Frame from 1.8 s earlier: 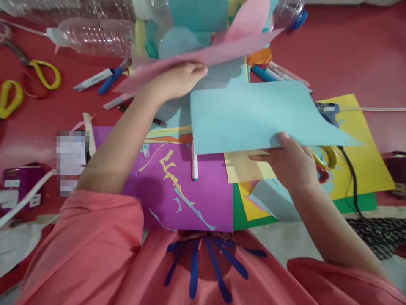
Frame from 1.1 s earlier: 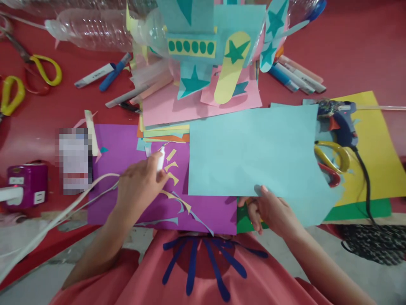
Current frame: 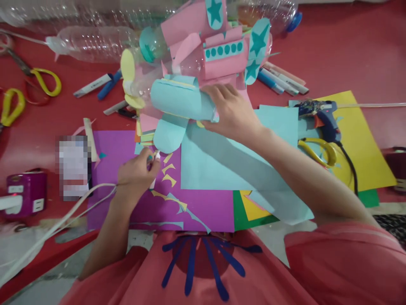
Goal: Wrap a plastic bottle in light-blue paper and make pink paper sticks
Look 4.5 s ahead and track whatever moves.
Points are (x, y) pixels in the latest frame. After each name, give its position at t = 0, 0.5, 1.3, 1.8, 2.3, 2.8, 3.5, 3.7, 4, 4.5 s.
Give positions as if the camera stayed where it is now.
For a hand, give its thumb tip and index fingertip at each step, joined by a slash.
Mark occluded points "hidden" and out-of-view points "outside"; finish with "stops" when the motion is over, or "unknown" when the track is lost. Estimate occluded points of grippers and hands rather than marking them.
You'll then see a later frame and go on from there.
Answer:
light-blue paper sheet: (240, 152) (240, 152) (240, 152) (240, 152) (240, 152) (240, 152) (240, 152) (239, 151) (238, 152) (217, 147)
white marker with teal tip: (155, 168) (157, 168) (217, 139) (208, 145) (211, 150) (211, 151) (128, 133) (115, 132) stops
bottle airplane wrapped in light-blue paper: (179, 99) (188, 6) (183, 32) stops
left hand: (155, 160)/(152, 162) (157, 158)/(151, 164) (183, 122)/(195, 126) (201, 141)/(205, 138) (207, 165)/(210, 130) (212, 165)/(210, 133) (128, 153)/(122, 136) (155, 163)/(157, 144) (183, 167)/(188, 153) (188, 196)/(192, 169)
right hand: (199, 121)/(197, 90) (215, 60)/(220, 33) (216, 143)/(214, 143) (213, 149)/(208, 150) (214, 150)/(213, 157) (214, 150)/(214, 157) (213, 181)/(207, 166) (212, 198)/(207, 168) (221, 190)/(216, 181) (201, 183)/(196, 182)

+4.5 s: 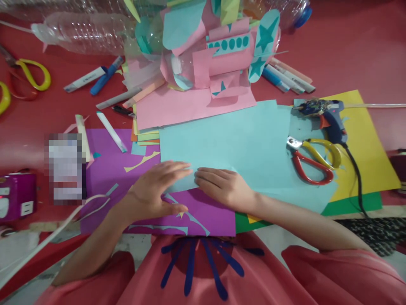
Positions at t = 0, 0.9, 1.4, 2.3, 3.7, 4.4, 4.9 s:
left hand: (188, 199)/(192, 170) (178, 178)/(192, 162) (192, 183)/(196, 162) (193, 178)/(196, 157) (190, 177)/(196, 158) unknown
right hand: (202, 186)/(197, 184) (244, 158)/(239, 159) (247, 158)/(243, 156) (226, 173)/(220, 158) (227, 173)/(221, 159) (209, 190)/(197, 183) (231, 189)/(220, 181)

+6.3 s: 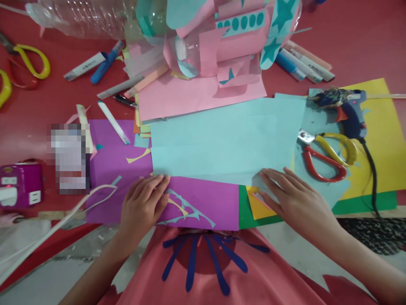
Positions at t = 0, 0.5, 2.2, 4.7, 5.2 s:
light-blue paper sheet: (222, 142) (217, 147) (195, 101) (225, 94) (183, 71)
left hand: (166, 192)/(171, 178) (165, 195)/(168, 176) (173, 121)/(172, 113) (193, 139)/(191, 134) (179, 126)/(176, 124)
right hand: (262, 192)/(258, 179) (278, 190)/(275, 174) (271, 121)/(237, 127) (253, 137)/(252, 129) (282, 95)/(288, 104)

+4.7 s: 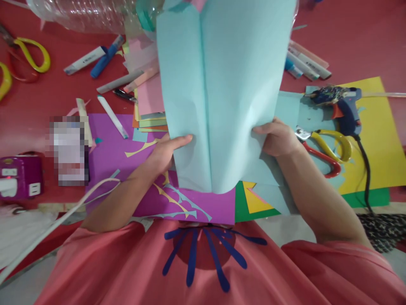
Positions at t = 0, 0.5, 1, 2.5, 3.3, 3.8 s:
light-blue paper sheet: (222, 89) (181, 66) (173, 70) (161, 69) (165, 71) (173, 75)
scissors with red and yellow handles: (315, 145) (315, 145) (314, 145) (290, 196) (264, 190) (259, 189)
left hand: (191, 133)/(189, 129) (176, 121)/(174, 118) (177, 122)/(175, 117) (161, 115)/(160, 117) (162, 114)/(161, 112) (164, 116)/(163, 117)
right hand: (249, 132)/(248, 124) (278, 91)/(283, 99) (314, 155)/(316, 142) (304, 222)/(270, 198) (263, 203)/(250, 205) (255, 196)/(245, 195)

